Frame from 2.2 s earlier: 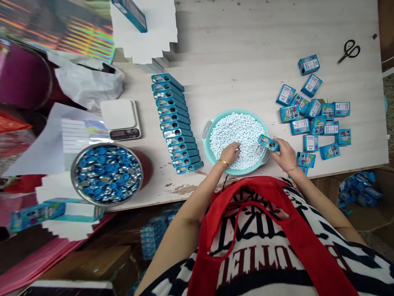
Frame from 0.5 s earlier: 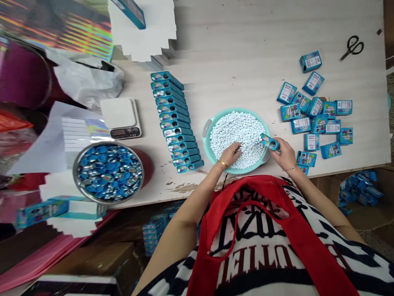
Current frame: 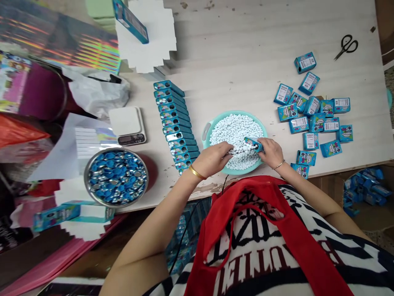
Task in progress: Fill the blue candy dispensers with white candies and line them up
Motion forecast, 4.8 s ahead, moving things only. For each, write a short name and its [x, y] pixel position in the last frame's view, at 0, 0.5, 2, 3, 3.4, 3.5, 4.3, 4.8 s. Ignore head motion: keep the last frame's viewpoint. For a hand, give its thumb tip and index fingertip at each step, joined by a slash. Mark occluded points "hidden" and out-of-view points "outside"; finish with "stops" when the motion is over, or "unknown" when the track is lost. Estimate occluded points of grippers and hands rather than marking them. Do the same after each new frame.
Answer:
narrow metal scoop: [240, 151] [241, 150] [219, 114] [239, 145] stops
blue candy dispenser: [253, 145] [248, 150] [186, 85] stops
blue candy dispenser: [283, 94] [283, 94] [276, 108] [272, 147] [269, 140] [264, 141] [251, 145] [265, 139]
left hand: [231, 156]/[233, 152] [230, 158]/[230, 156] [216, 120]/[215, 118] [240, 149]/[241, 145] [234, 152]/[233, 146] [232, 153]/[232, 146] [230, 150]/[230, 150] [239, 148]/[240, 146]
right hand: [261, 151]/[256, 142] [255, 155]/[249, 146] [288, 98]/[278, 96] [273, 149]/[275, 141] [270, 147]/[271, 138] [267, 147]/[266, 138] [259, 150]/[253, 141] [267, 145]/[268, 136]

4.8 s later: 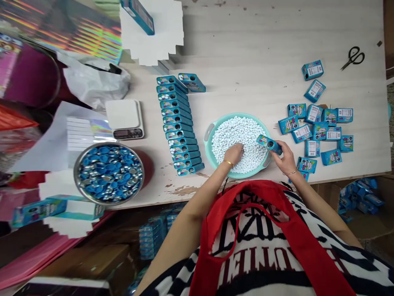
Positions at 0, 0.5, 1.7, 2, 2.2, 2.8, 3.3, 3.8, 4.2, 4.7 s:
narrow metal scoop: [244, 151] [241, 150] [242, 146] [245, 148] [244, 151] [241, 148] [245, 148] [242, 152] [247, 154] [259, 152]
blue candy dispenser: [269, 145] [262, 146] [273, 143] [268, 144] [256, 146] [254, 149] [272, 143] [260, 146] [250, 148] [255, 157]
left hand: [241, 151]/[243, 149] [233, 155]/[235, 151] [241, 150]/[244, 145] [234, 154]/[236, 149] [235, 156]/[236, 151] [229, 153]/[231, 147] [246, 153]/[247, 149] [234, 158]/[235, 152] [239, 157]/[237, 157] [248, 159]/[251, 148]
right hand: [271, 152]/[273, 142] [269, 153]/[266, 143] [276, 151]/[279, 141] [273, 151]/[273, 142] [266, 154]/[262, 144] [262, 155]/[259, 146] [274, 151]/[277, 142] [268, 154]/[265, 144] [262, 157]/[257, 147] [257, 160]/[255, 149]

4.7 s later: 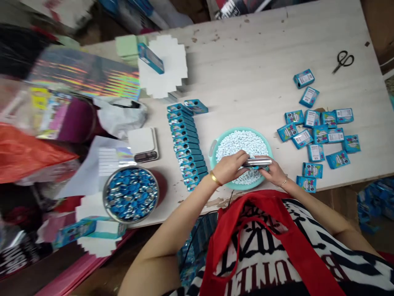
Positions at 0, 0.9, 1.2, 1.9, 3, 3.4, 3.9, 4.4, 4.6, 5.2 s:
narrow metal scoop: [257, 162] [201, 111] [223, 166] [245, 162] [238, 156] [242, 152] [243, 161] [249, 162] [245, 162] [246, 157]
blue candy dispenser: [259, 165] [195, 112] stops
blue candy dispenser: [288, 132] [281, 129] [278, 156] [278, 161] [257, 159] [271, 153] [264, 154] [254, 161] [252, 159] [271, 149]
left hand: [247, 170]/[249, 158] [202, 120]/[197, 113] [219, 170]/[222, 167] [244, 166]/[243, 162] [228, 163]/[228, 160] [241, 158]/[243, 155] [234, 165]/[235, 160] [236, 166]/[247, 155] [233, 166]/[239, 158] [245, 162]/[248, 157]
right hand: [257, 169]/[254, 159] [275, 137]/[290, 122] [281, 161]/[280, 148] [278, 167]/[283, 157] [261, 164]/[257, 155] [271, 159]/[273, 149] [267, 160]/[265, 149] [257, 165]/[252, 156] [258, 164]/[253, 155] [271, 156]/[274, 147]

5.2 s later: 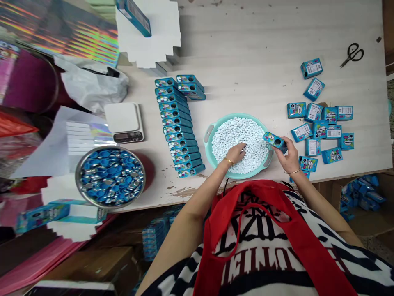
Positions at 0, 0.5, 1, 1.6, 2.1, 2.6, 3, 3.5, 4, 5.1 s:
narrow metal scoop: [244, 147] [244, 151] [251, 151] [238, 139] [243, 151] [252, 154] [257, 145] [206, 94] [193, 99] [227, 163]
blue candy dispenser: [275, 141] [263, 146] [255, 149] [271, 146] [267, 146] [254, 153] [254, 154] [207, 100] [197, 99] [195, 100]
blue candy dispenser: [302, 132] [302, 132] [302, 132] [302, 132] [302, 132] [302, 132] [302, 132] [302, 132] [291, 124] [291, 142]
left hand: [243, 152]/[247, 148] [236, 155]/[237, 150] [240, 155]/[240, 156] [234, 144]/[238, 141] [235, 156]/[236, 150] [241, 159]/[244, 159] [249, 161]/[250, 145] [205, 107]/[203, 99] [197, 107]/[188, 98] [223, 170]/[223, 169]
right hand: [274, 148]/[278, 138] [266, 152]/[264, 142] [259, 154]/[255, 144] [271, 152]/[273, 142] [269, 152]/[269, 142] [257, 158]/[253, 148] [254, 162]/[253, 150] [295, 133]/[311, 126] [283, 129]/[293, 125] [300, 142]/[300, 135]

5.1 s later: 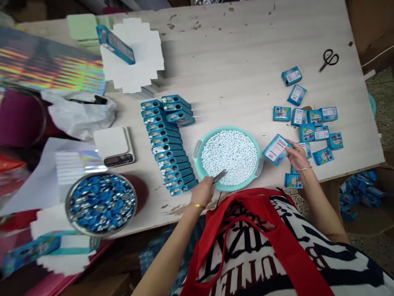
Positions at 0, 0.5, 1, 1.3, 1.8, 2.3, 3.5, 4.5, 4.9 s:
narrow metal scoop: [219, 176] [229, 169] [231, 164] [229, 168] [234, 165] [219, 163] [234, 166] [229, 163] [230, 168]
blue candy dispenser: [277, 150] [279, 192] [258, 166] [249, 163] [242, 166] [251, 162] [242, 166] [248, 170] [240, 170]
left hand: [215, 184]/[215, 183] [230, 169]/[231, 166] [228, 171]/[227, 162] [222, 174]/[223, 166] [221, 173]/[225, 170] [214, 169]/[215, 167] [222, 174]/[226, 173] [223, 170]/[223, 164] [219, 177]/[219, 174]
right hand: [286, 149]/[285, 141] [286, 174]/[262, 178] [252, 177]/[259, 152] [248, 170]/[248, 151] [243, 172]/[240, 155] [246, 170]/[252, 150] [242, 172]/[240, 155] [243, 180]/[248, 156] [242, 175]/[238, 158]

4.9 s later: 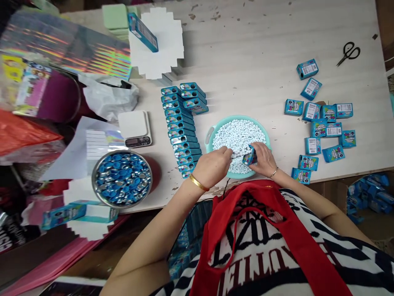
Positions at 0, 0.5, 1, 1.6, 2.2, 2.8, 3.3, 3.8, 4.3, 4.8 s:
narrow metal scoop: [241, 153] [226, 148] [241, 147] [242, 154] [253, 141] [203, 110] [217, 140] [230, 168] [243, 151] [241, 152]
blue candy dispenser: [250, 156] [256, 153] [260, 154] [251, 156] [249, 152] [198, 110] stops
blue candy dispenser: [294, 107] [294, 107] [294, 107] [294, 107] [294, 107] [287, 111] [282, 114] [288, 148] [276, 155] [258, 148]
left hand: [230, 160]/[230, 158] [220, 154]/[221, 153] [240, 150]/[241, 145] [233, 160]/[233, 158] [249, 155]/[244, 149] [194, 115]/[198, 112] unknown
right hand: [251, 163]/[249, 145] [254, 162]/[257, 142] [253, 163]/[260, 143] [251, 162]/[249, 144] [243, 158]/[247, 140] [286, 123]/[290, 103] [275, 118]/[286, 103] [298, 142]/[280, 139] [280, 151]/[279, 146] [263, 153]/[259, 145]

